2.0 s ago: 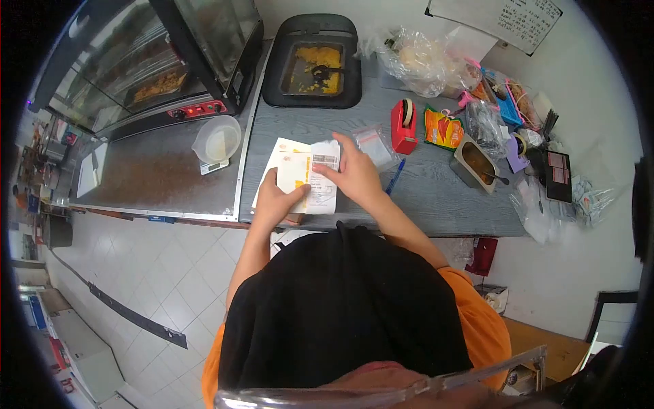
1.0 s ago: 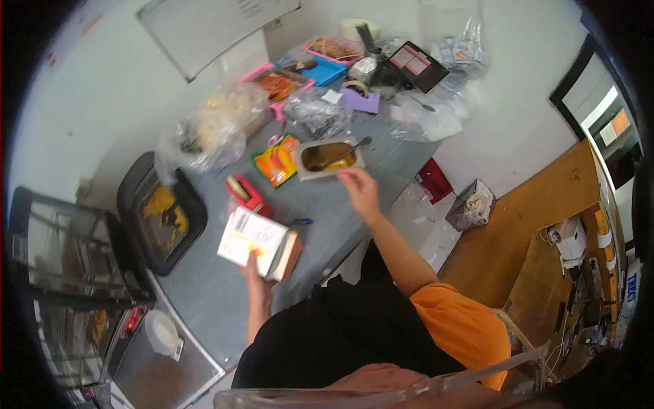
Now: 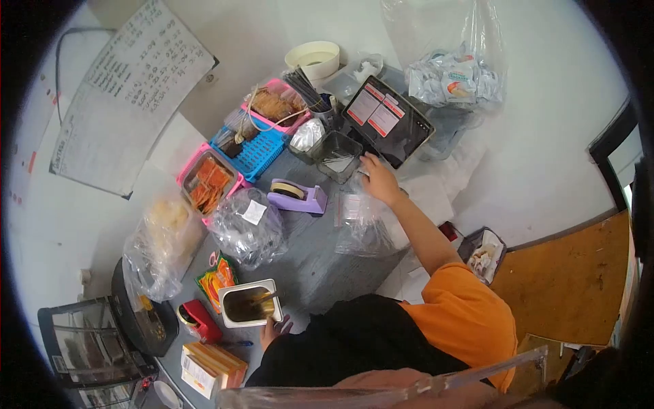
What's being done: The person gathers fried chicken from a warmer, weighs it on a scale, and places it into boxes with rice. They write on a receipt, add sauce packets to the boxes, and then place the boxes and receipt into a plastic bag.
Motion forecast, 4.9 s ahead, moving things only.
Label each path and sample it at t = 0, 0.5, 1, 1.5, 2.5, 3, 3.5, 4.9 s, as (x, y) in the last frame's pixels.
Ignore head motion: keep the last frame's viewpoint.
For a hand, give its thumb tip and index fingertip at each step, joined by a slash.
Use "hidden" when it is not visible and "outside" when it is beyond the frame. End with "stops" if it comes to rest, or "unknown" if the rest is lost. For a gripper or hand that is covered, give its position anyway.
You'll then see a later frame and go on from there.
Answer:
small steel sauce pan with spoon: (249, 304) (214, 306) (207, 308) stops
left hand: (267, 317)/(271, 314) (229, 317)/(232, 314) (239, 323)/(251, 326) (264, 319)/(264, 319) (305, 279)/(299, 276) (308, 282)/(301, 279) (306, 278)/(301, 276) (323, 307)/(322, 310)
right hand: (364, 177)/(364, 161) (367, 154)/(370, 136) (442, 181)/(443, 176) (451, 134)/(450, 131) (256, 90)/(261, 88) (265, 83)/(269, 82) (255, 80)/(261, 80) (325, 311)/(331, 314)

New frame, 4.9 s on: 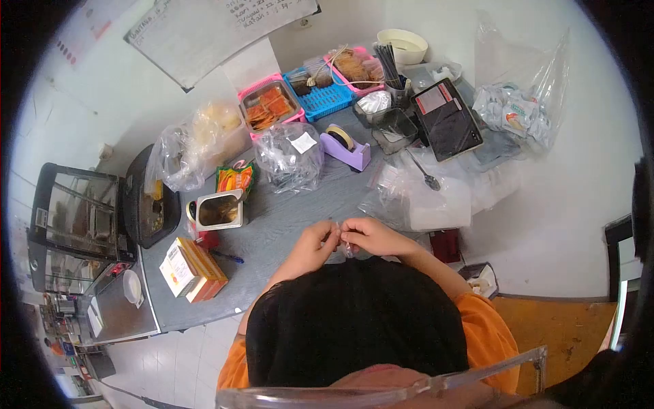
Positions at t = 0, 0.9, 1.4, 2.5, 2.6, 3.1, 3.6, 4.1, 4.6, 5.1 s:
small zip bag of sauce: (346, 243) (326, 308) (323, 317) (320, 209) (323, 205) (345, 125) (351, 38) hidden hidden hidden
left hand: (339, 235)/(336, 239) (341, 294)/(327, 258) (324, 303)/(321, 283) (309, 188)/(313, 191) (313, 186)/(316, 191) (330, 143)/(327, 134) (309, 159)/(309, 157) (311, 164)/(313, 166) (334, 212)/(334, 217) (346, 233)/(345, 235)
right hand: (341, 237)/(343, 244) (345, 303)/(357, 289) (340, 318)/(353, 302) (331, 185)/(325, 189) (322, 181)/(323, 184) (349, 115)/(345, 114) (358, 26)/(357, 27) (407, 20)/(403, 20) (492, 203)/(496, 204) (430, 209)/(428, 206)

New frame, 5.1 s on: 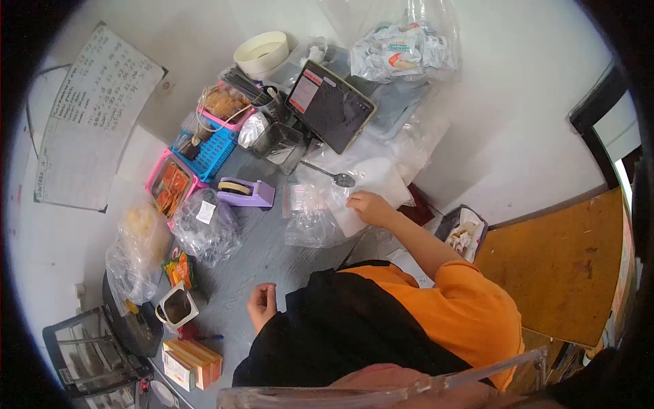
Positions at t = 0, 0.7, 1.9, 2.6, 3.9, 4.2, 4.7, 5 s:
clear plastic carrier bag: hidden (373, 190) (357, 192) (276, 216) (249, 273) (249, 265) (249, 276) (247, 280)
left hand: (272, 286)/(273, 287) (316, 258)/(314, 247) (339, 245)/(339, 222) (240, 259)/(250, 254) (191, 315)/(186, 304) (188, 317)/(192, 312) (196, 320)/(196, 315) (197, 319)/(199, 315)
right hand: (353, 210)/(350, 207) (342, 202)/(345, 200) (340, 199)/(340, 197) (260, 252)/(258, 246) (283, 228)/(280, 214) (320, 211)/(310, 223) (288, 252)/(292, 257) (289, 257)/(294, 258)

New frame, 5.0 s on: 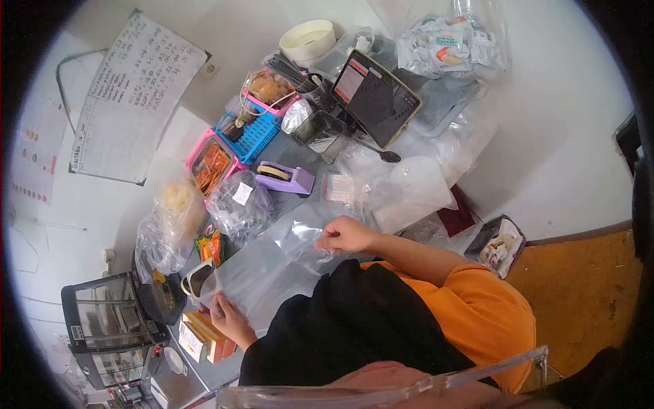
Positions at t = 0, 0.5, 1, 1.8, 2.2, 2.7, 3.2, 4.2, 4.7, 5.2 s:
stack of food boxes with receipt: (203, 337) (203, 337) (203, 337) (203, 337) (203, 337) (203, 337) (203, 337) (203, 337) (203, 331) (215, 354)
clear plastic carrier bag: (271, 266) (300, 230) (301, 245) (300, 263) (274, 260) (314, 241) (322, 271) (324, 238) (343, 247) (343, 247)
left hand: (217, 297)/(220, 292) (312, 262)/(298, 258) (272, 270)/(278, 268) (303, 299)/(274, 285) (214, 293)/(212, 292) (267, 309)/(263, 294) (251, 316)/(254, 300) (230, 335)/(239, 327) (204, 356)/(218, 339) (207, 380)/(223, 362)
right hand: (318, 248)/(323, 250) (304, 256)/(309, 259) (316, 223)/(315, 234) (313, 260)/(284, 247) (318, 222)/(313, 217) (324, 192)/(322, 179) (364, 260)/(356, 252) (281, 300)/(271, 295) (187, 333)/(180, 327) (189, 361)/(180, 338)

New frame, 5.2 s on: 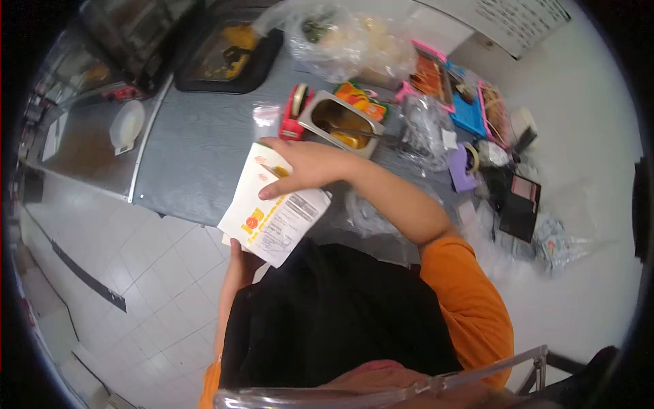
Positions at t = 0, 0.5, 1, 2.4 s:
stack of food boxes with receipt: (274, 207) (422, 209) (420, 211) (412, 214)
clear plastic carrier bag: (376, 213) (376, 213) (376, 213) (369, 197)
left hand: (226, 233)/(253, 218) (422, 199)/(404, 206) (380, 182)/(365, 172) (376, 230)/(370, 221)
right hand: (269, 198)/(268, 144) (444, 203)/(447, 188) (447, 213)/(452, 188) (484, 201)/(481, 199)

